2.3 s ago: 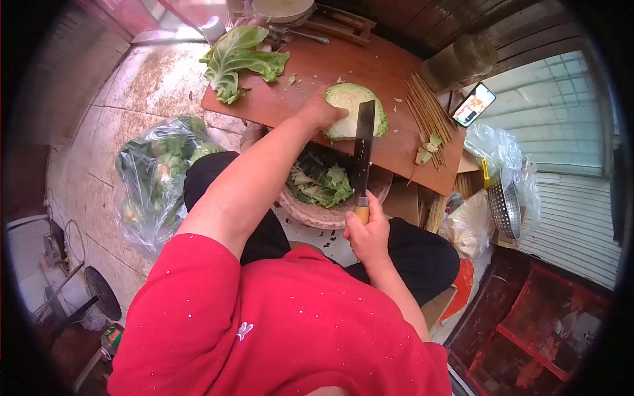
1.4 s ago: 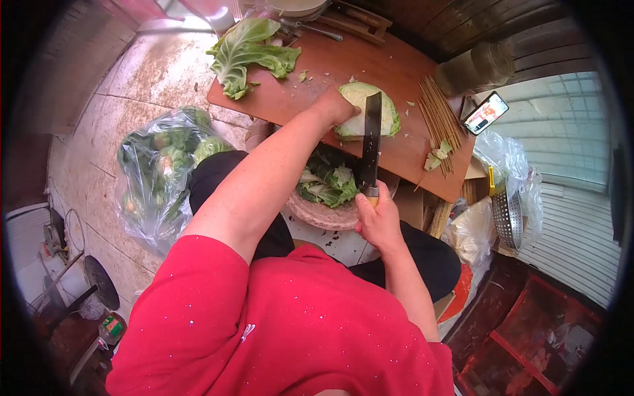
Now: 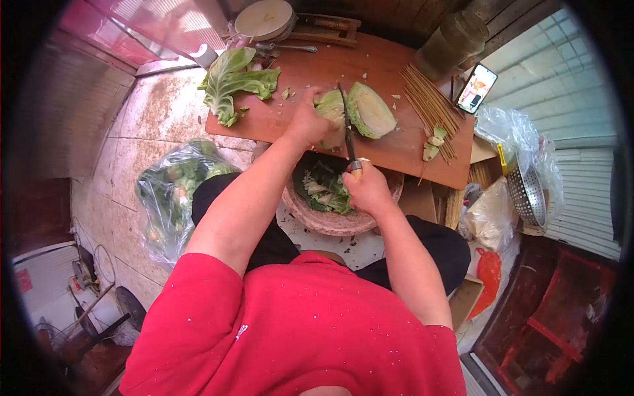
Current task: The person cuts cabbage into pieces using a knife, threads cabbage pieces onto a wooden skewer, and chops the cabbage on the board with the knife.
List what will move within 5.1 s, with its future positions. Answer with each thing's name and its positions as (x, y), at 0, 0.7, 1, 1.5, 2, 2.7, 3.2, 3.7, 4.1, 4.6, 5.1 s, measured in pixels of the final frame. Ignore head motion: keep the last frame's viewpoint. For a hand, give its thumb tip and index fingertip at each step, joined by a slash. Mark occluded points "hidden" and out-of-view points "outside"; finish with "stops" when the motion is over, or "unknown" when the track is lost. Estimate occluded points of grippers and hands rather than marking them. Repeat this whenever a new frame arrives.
cleaver with wooden handle: (348, 129) (324, 131) (327, 128) (326, 129) (332, 130) (365, 118) (399, 128) (374, 125) (351, 128) stops
cabbage wedge: (331, 115) (310, 130) (311, 131) (307, 130) (276, 83) (270, 92) stops
cabbage wedge: (371, 110) (371, 110) (371, 110) (371, 110) (371, 110) (371, 110) (372, 112) (358, 129) (341, 135) stops
left hand: (339, 126)/(324, 91) (312, 138)/(294, 104) (315, 138)/(296, 105) (307, 139)/(290, 105) (276, 90)/(249, 68) (348, 145)/(349, 131) (362, 106)/(349, 77) (352, 133)/(338, 106) (328, 132)/(325, 110) (335, 131)/(328, 111) (337, 133)/(330, 110)
right hand: (344, 174)/(353, 170) (324, 188)/(335, 180) (326, 180)/(333, 176) (328, 173)/(333, 167) (332, 186)/(339, 179) (347, 183)/(353, 172) (373, 173)/(378, 171) (357, 174)/(367, 168) (343, 185)/(350, 179) (349, 183)/(355, 178) (348, 174)/(352, 170)

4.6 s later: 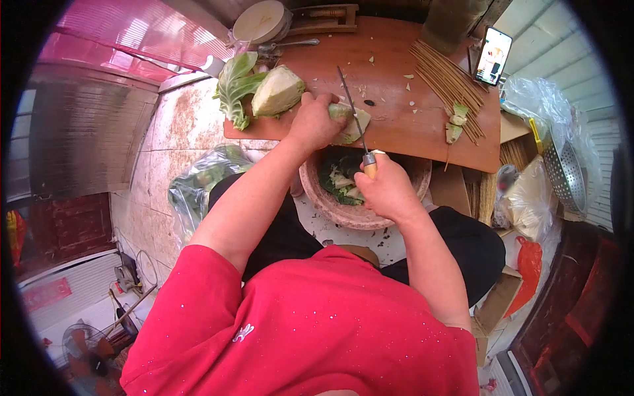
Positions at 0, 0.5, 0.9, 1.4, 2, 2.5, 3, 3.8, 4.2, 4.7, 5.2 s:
cleaver with wooden handle: (355, 115) (358, 116) (363, 117) (377, 132) (403, 114) (396, 104) (395, 107) (395, 107) (395, 107) (395, 107) (392, 101)
cabbage wedge: (349, 123) (349, 123) (327, 98) (321, 106) (333, 104) (343, 110) (335, 108) (334, 108) (335, 107) (340, 83) (334, 82)
pale cabbage core piece: hidden hidden hidden hidden hidden hidden hidden (344, 114) (345, 117) (363, 120) (368, 128)
left hand: (342, 122)/(333, 101) (344, 124)/(335, 100) (321, 98)/(308, 90) (319, 117)/(301, 113) (316, 105)/(305, 114) (336, 113)/(328, 99) (333, 102)/(331, 99) (330, 97)/(330, 103) (331, 96)/(331, 102) (321, 77)/(318, 79) (338, 107)/(332, 97)
right hand: (359, 175)/(367, 169) (362, 165)/(369, 160) (361, 171)/(370, 166) (399, 184)/(405, 172) (417, 164)/(425, 154) (388, 135)/(393, 114) (343, 126)/(350, 106) (343, 126)/(347, 106) (346, 126)/(350, 107) (363, 133)/(367, 113) (391, 127)/(392, 101)

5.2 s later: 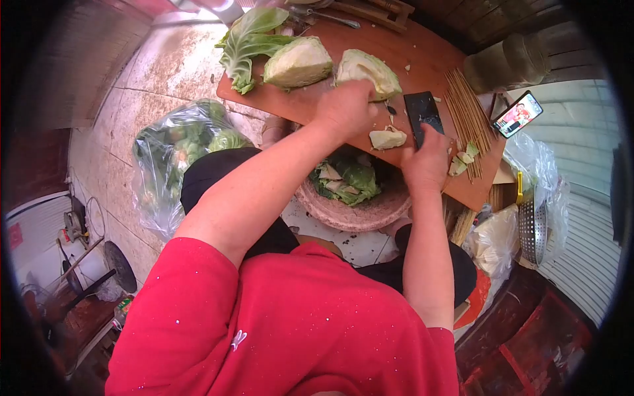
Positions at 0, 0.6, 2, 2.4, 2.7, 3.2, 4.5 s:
cleaver with wooden handle: (425, 125) (413, 149) (407, 147) (391, 152) (388, 151) (400, 148) (419, 138)
pale cabbage core piece: (387, 139) (398, 136) (388, 134) (390, 134) (390, 133) (385, 132) (440, 136)
left hand: (369, 109)/(365, 95) (385, 142)/(389, 126) (375, 130)/(374, 122) (380, 129)/(372, 123) (377, 129)/(372, 125) (374, 129)/(374, 124) (369, 76)/(361, 40)
right hand: (410, 146)/(422, 123) (409, 193)/(417, 182) (397, 188)/(402, 176) (386, 192)/(391, 179) (383, 187)/(391, 173) (391, 189)/(394, 174) (403, 173)/(407, 164)

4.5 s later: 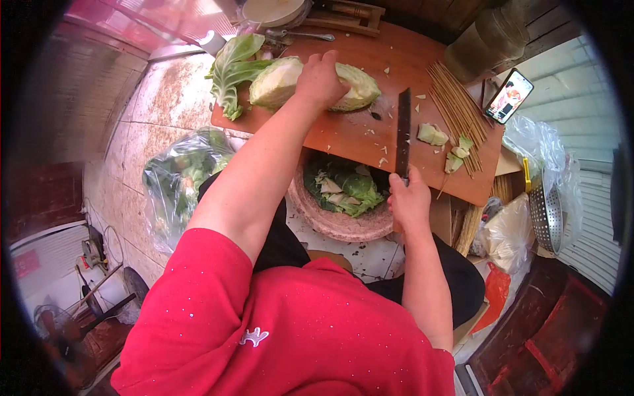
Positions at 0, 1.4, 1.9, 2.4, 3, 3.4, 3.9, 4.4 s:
cleaver with wooden handle: (403, 139) (391, 134) (386, 133) (396, 129) (376, 142) (371, 129) (366, 128) (422, 137)
cabbage wedge: (352, 87) (359, 133) (355, 132) (353, 132) (352, 133) (352, 135) (326, 99) (312, 102)
left hand: (345, 86)/(333, 51) (364, 124)/(347, 108) (354, 127)/(341, 107) (354, 126)/(342, 105) (356, 124)/(343, 109) (356, 127)/(343, 108) (330, 98)/(325, 73) (373, 132)/(360, 126)
right hand: (392, 177)/(398, 167) (390, 171)/(394, 174) (388, 169)/(391, 169) (393, 168)/(397, 166) (379, 185)/(387, 176) (372, 166)/(378, 170) (368, 169)/(374, 162) (405, 172)/(403, 166)

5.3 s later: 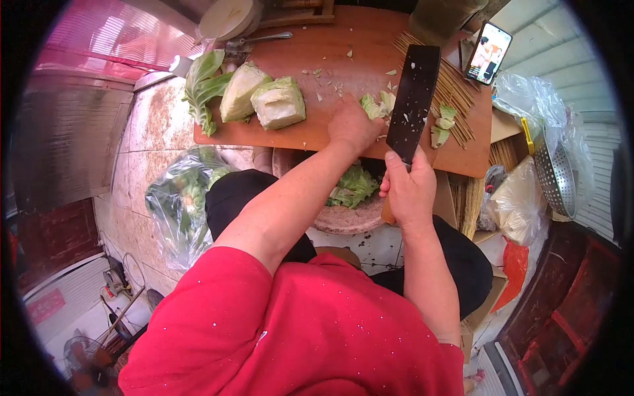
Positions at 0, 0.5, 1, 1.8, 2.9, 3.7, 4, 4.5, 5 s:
cleaver with wooden handle: (412, 111) (407, 124) (362, 125) (352, 109) (290, 183) (247, 178) stops
wooden skewer with cabbage pieces: (443, 126) (443, 126) (443, 126) (443, 126) (443, 126) (442, 125) (445, 124) (342, 130) (316, 129)
small leafy cabbage chunk: (384, 104) (363, 110) (360, 112) (357, 109) (284, 101) (300, 79) (326, 85) (302, 74) (268, 57)
left hand: (379, 125)/(351, 103) (361, 113)/(356, 110) (355, 109)/(348, 108) (356, 114)/(347, 109) (266, 96)/(283, 85) (294, 81)/(299, 67) (321, 87)/(326, 74) (297, 75)/(298, 62) (269, 66)/(266, 46)
right hand: (390, 153)/(391, 143) (381, 162)/(386, 147) (372, 172)/(382, 156) (377, 154)/(383, 154) (341, 191)/(362, 158) (421, 147)/(432, 149) (434, 151)/(440, 156) (364, 185)/(372, 182) (337, 181)/(344, 176)

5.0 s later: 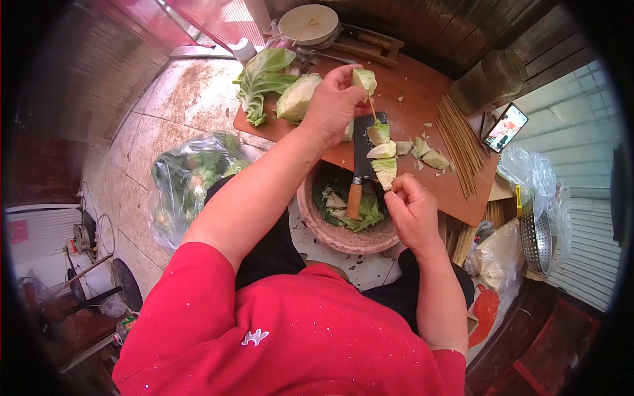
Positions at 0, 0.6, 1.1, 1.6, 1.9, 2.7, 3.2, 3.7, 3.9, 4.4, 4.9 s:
wooden skewer with cabbage pieces: (382, 151) (397, 156) (401, 151) (377, 138) (377, 135) (378, 146) (451, 136) (497, 155) (493, 154) (492, 152) (409, 147)
pale cabbage core piece: (431, 157) (431, 157) (431, 157) (431, 157) (431, 157) (431, 157) (435, 160) (440, 161) (442, 162) (440, 150) (379, 87)
small leafy cabbage chunk: (364, 81) (387, 99) (397, 115) (375, 103) (374, 101) (380, 119) (454, 108) (505, 132) (500, 131) (499, 125) (398, 114)
left hand: (366, 89)/(363, 71) (382, 106)/(387, 87) (389, 121)/(398, 105) (363, 83)/(381, 100) (363, 82)/(375, 101) (372, 102)/(380, 119) (411, 97)/(406, 99) (427, 160)/(430, 147) (428, 163)/(432, 149) (435, 157)/(437, 137) (380, 91)/(378, 71)
right hand: (389, 196)/(394, 194) (399, 198)/(403, 206) (400, 193)/(405, 199) (383, 186)/(379, 193) (381, 186)/(377, 191) (379, 183)/(374, 192) (446, 173)/(436, 177) (492, 188)/(481, 189) (489, 188)/(479, 190) (488, 191)/(477, 193) (425, 196)/(415, 205)

